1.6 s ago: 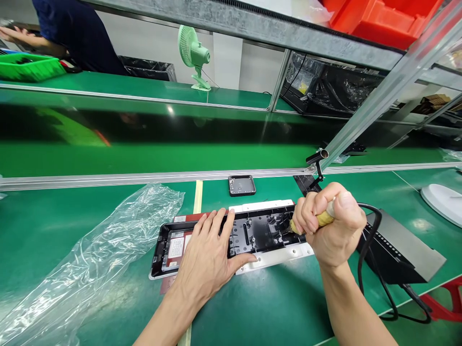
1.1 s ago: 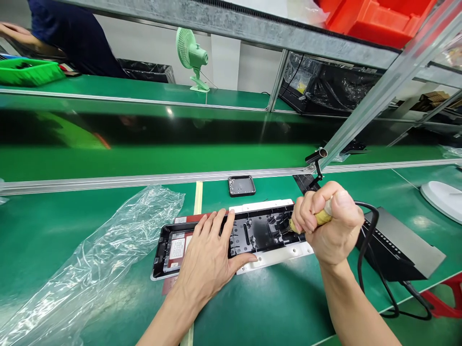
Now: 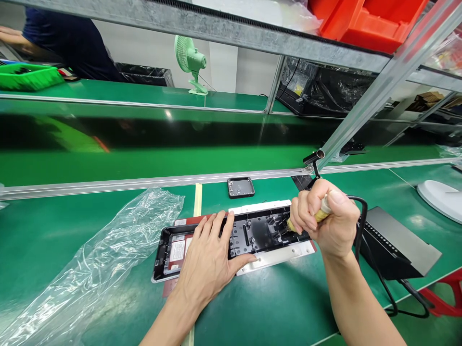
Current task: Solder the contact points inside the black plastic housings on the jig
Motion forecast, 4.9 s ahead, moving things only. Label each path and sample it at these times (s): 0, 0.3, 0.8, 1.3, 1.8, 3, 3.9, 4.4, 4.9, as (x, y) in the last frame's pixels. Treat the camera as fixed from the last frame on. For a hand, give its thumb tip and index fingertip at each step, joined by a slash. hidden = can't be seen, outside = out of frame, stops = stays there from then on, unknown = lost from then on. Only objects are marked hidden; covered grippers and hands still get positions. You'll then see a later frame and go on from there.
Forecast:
yellow-handled soldering iron: (309, 217) (310, 216) (314, 203) (303, 202) (313, 202) (316, 191) (307, 187) (310, 185) (311, 184)
left hand: (253, 256)/(233, 213) (252, 255)/(234, 213) (253, 255)/(233, 213) (253, 255)/(234, 213) (251, 255)/(233, 213) (243, 253)/(234, 213) (243, 254)/(234, 213) stops
right hand: (329, 187)/(318, 212) (331, 185)/(319, 210) (345, 165)/(329, 194) (325, 163)/(311, 192) (326, 167)/(316, 196) (322, 160)/(308, 188) (309, 156)/(298, 187) (302, 158)/(299, 186) (305, 154)/(303, 182)

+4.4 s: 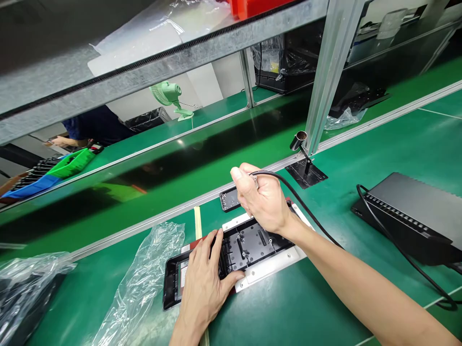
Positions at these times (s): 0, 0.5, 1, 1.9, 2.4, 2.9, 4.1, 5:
yellow-handled soldering iron: (254, 195) (257, 193) (257, 191) (256, 191) (256, 192) (257, 193) (238, 209) (237, 210)
right hand: (228, 174)/(249, 197) (233, 168)/(252, 192) (233, 169)/(255, 193) (232, 168)/(252, 193) (231, 169)/(251, 193) (232, 169)/(252, 192) (227, 170)/(242, 193) (223, 173)/(241, 193)

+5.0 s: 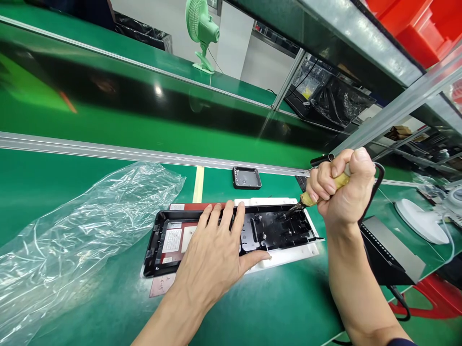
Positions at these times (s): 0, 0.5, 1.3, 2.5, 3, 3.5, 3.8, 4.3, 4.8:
yellow-handled soldering iron: (324, 189) (326, 188) (332, 188) (350, 188) (352, 181) (356, 175) (356, 173) (351, 182) (351, 182)
left hand: (268, 254)/(242, 204) (267, 254)/(243, 204) (265, 253)/(242, 204) (248, 250)/(242, 204) (245, 258)/(243, 207) (249, 263)/(240, 209) (250, 264)/(242, 208) (250, 253)/(242, 206) (246, 254)/(242, 206)
right hand: (357, 146)/(343, 174) (357, 145)/(343, 174) (364, 144)/(342, 176) (369, 150)/(337, 180) (347, 156)/(338, 184) (345, 157)/(340, 182) (348, 152)/(339, 180) (359, 147)/(341, 178) (358, 150)/(335, 184)

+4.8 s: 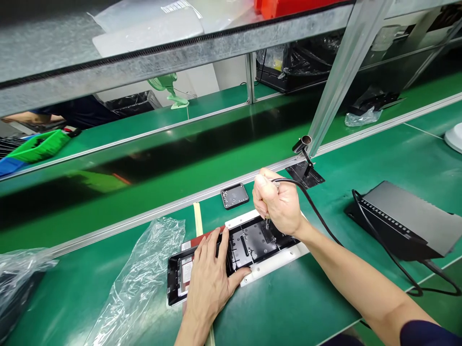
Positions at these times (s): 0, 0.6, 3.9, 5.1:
left hand: (247, 265)/(228, 229) (241, 266)/(226, 229) (226, 175)/(246, 173) (249, 175)/(269, 190)
right hand: (257, 175)/(265, 201) (256, 178)/(265, 207) (252, 178)/(254, 200) (257, 178)/(259, 204)

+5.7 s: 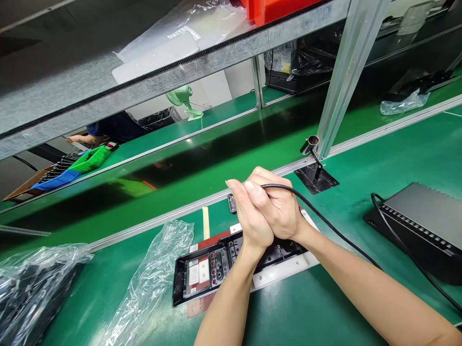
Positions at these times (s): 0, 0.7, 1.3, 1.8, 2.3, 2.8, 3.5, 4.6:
left hand: (235, 180)/(259, 198) (234, 181)/(261, 200) (236, 183)/(256, 200) (236, 183)/(255, 200) (235, 183)/(257, 200) (234, 179)/(264, 199) (233, 179)/(260, 202) (234, 179)/(252, 205)
right hand: (247, 185)/(250, 208) (245, 186)/(247, 209) (246, 187)/(243, 207) (246, 188)/(242, 207) (247, 188)/(245, 209) (248, 188)/(246, 209) (246, 189)/(241, 208) (246, 188)/(240, 208)

